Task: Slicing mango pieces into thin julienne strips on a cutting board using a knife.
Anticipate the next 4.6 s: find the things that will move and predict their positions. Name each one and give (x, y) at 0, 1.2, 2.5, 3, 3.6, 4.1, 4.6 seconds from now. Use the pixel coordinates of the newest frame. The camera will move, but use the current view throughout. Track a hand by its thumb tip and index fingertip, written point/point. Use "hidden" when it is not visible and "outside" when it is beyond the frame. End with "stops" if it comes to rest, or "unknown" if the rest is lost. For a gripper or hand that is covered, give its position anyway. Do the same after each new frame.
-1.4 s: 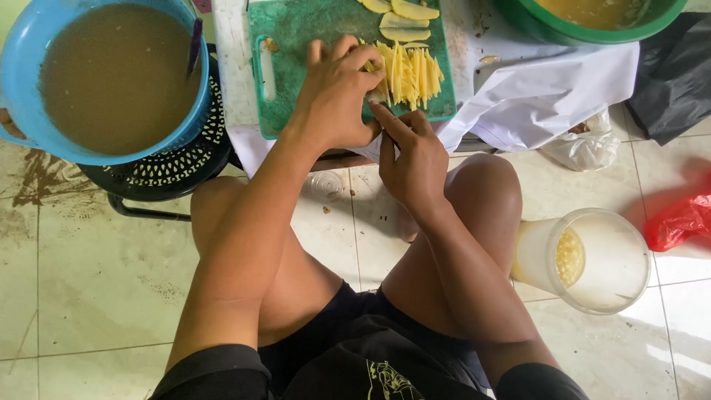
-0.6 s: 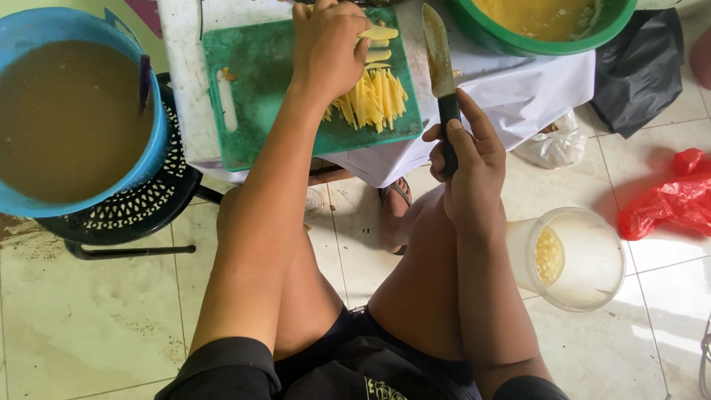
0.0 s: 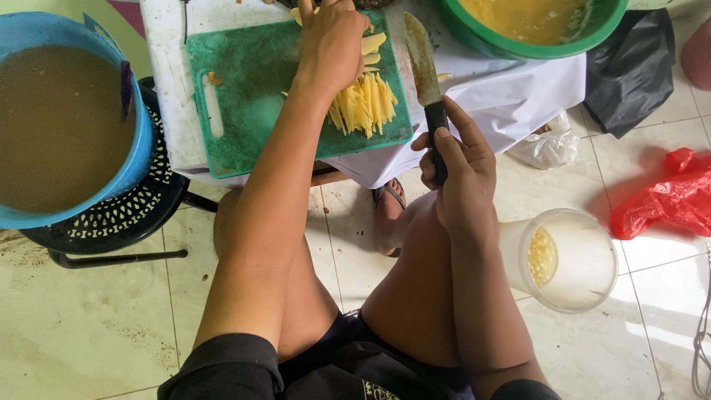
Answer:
knife with black handle: (430, 94) (386, 106) (292, 147) (278, 139) (280, 143) (273, 127) (288, 128)
yellow mango slice: (371, 42) (264, 33) (270, 128) (272, 134) stops
left hand: (352, 47)/(364, 26) (266, 46)/(258, 26) (260, 125)/(245, 117) (257, 139)/(261, 132) (253, 136)/(260, 140) stops
right hand: (443, 135)/(442, 98) (402, 144)/(401, 105) (317, 185)/(306, 147) (302, 191)/(292, 150) (300, 190)/(291, 150) (298, 177)/(283, 135) (312, 182)/(300, 141)

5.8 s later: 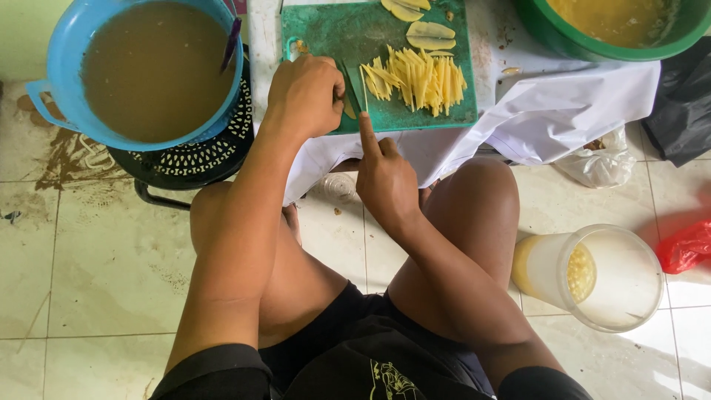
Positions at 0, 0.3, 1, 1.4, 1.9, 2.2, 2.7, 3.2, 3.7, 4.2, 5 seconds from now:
knife with black handle: (358, 103) (361, 102) (350, 108) (352, 97) (353, 112) (350, 113) (346, 101) (364, 95) (349, 110) (342, 98) (357, 108)
right hand: (373, 156)/(368, 116) (375, 159)/(371, 116) (361, 160)/(357, 116) (363, 149)/(361, 107) (365, 163)/(362, 122) (362, 163)/(359, 121) (358, 152)/(354, 109) (374, 147)/(372, 107) (361, 159)/(359, 119) (355, 148)/(350, 105) (371, 161)/(368, 120)

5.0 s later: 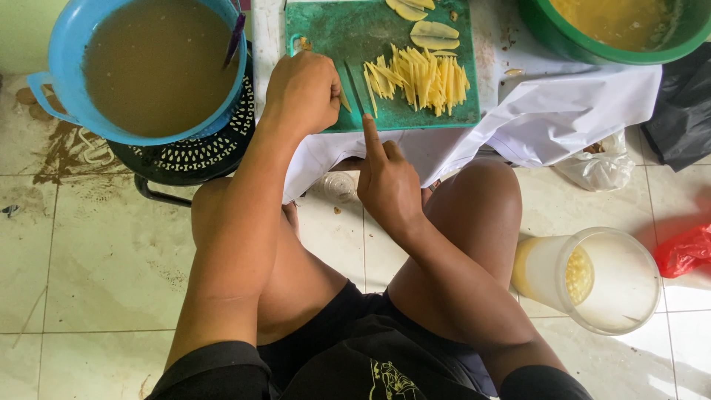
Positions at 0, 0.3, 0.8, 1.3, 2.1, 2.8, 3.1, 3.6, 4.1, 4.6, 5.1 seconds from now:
knife with black handle: (360, 104) (352, 111) (345, 96) (373, 98) (348, 111) (369, 96) (347, 107) (377, 104) (406, 103) (403, 109) (417, 93)
yellow mango slice: (344, 100) (344, 101) (343, 100) (343, 99) hidden hidden (337, 92) (366, 86) hidden hidden hidden
left hand: (319, 95)/(323, 106) (322, 95)/(321, 106) (322, 95)/(316, 106) (322, 92)/(322, 102) (325, 94)/(321, 103) (321, 94)/(322, 103) (306, 88)/(306, 86) (337, 87)/(346, 82) (384, 110)/(386, 89) (384, 106)/(392, 95) (351, 56)/(380, 24)
right hand: (373, 158)/(371, 117) (363, 162)/(361, 121) (356, 149)/(354, 104) (384, 148)/(384, 110) (359, 163)/(357, 119) (381, 147)/(379, 107) (369, 160)/(360, 117) (397, 145)/(385, 111) (422, 142)/(407, 109) (416, 146)/(399, 113) (428, 133)/(431, 96)

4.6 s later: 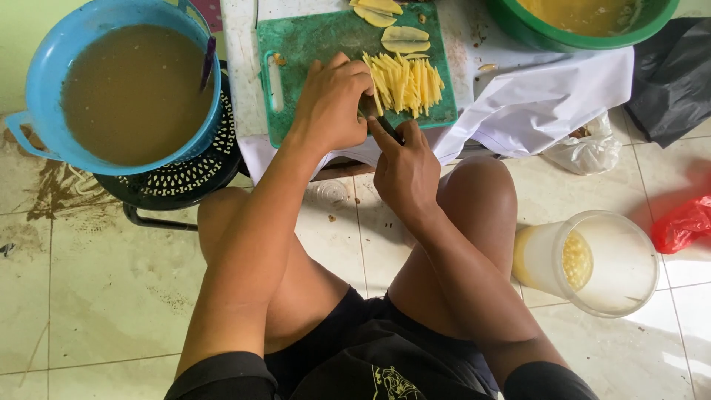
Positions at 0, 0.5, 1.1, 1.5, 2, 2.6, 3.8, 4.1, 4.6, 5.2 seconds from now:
knife with black handle: (375, 114) (386, 97) (514, 88) (481, 93) (461, 87) (457, 82) (460, 76) (381, 110) (365, 103) (342, 112)
yellow mango slice: (405, 47) (405, 47) (405, 47) (429, 48) (423, 42) (417, 35) (364, 6) (308, 79) (315, 97) (318, 102)
left hand: (358, 112)/(365, 101) (319, 67)/(344, 35) (396, 45)/(402, 44) (411, 45)/(423, 43) (412, 47)/(418, 49) (401, 31)/(419, 21) (361, 4)/outside (297, 83)/(296, 33) (308, 105)/(312, 62) (309, 112)/(312, 106)
right hand: (391, 148)/(372, 118) (401, 135)/(401, 99) (525, 127)/(522, 95) (501, 130)/(501, 97) (482, 114)/(474, 89) (479, 113)/(473, 83) (474, 112)/(475, 77) (398, 149)/(398, 114) (381, 143)/(377, 106) (361, 156)/(357, 119)

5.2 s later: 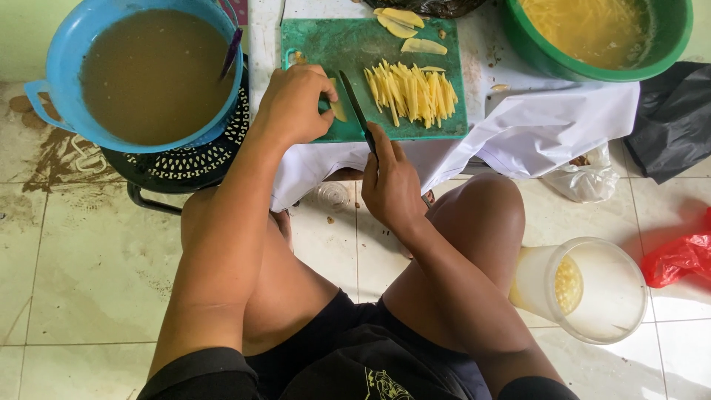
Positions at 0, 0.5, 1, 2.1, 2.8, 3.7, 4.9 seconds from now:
knife with black handle: (360, 116) (354, 115) (348, 117) (347, 105) (351, 111) (343, 98) (341, 107)
right hand: (374, 161)/(374, 124) (367, 163)/(366, 125) (359, 169)/(361, 129) (360, 155)/(356, 113) (364, 164)/(361, 121) (355, 151)/(353, 108) (352, 160)/(349, 116)

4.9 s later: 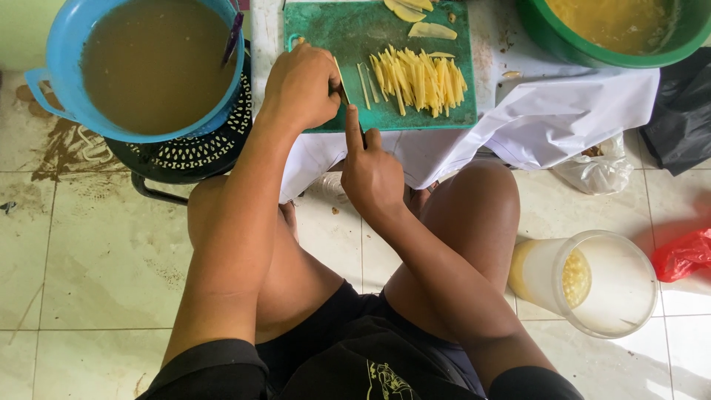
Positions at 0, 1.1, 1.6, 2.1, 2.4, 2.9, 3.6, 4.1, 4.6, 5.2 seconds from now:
knife with black handle: (347, 98) (350, 104) (347, 96) (364, 89) (354, 99) (348, 102) (344, 94) (362, 99) (378, 107) (392, 109)
yellow mango slice: (341, 94) (342, 93) (342, 91) (342, 97) (340, 86) (337, 86) (337, 85) (337, 85) (366, 86) hidden
left hand: (328, 89)/(326, 98) (326, 89)/(321, 99) (324, 88)/(321, 98) (324, 88)/(325, 99) (320, 90)/(321, 95) (320, 90)/(321, 95) (322, 88)/(324, 95) (310, 79)/(317, 87) (332, 78)/(348, 65) (380, 116)/(384, 94)
right hand: (358, 152)/(356, 107) (364, 159)/(362, 115) (357, 152)/(357, 107) (370, 143)/(371, 99) (367, 153)/(366, 112) (360, 156)/(359, 114) (359, 148)/(355, 106) (379, 152)/(374, 109) (400, 150)/(387, 116) (413, 149)/(396, 117)

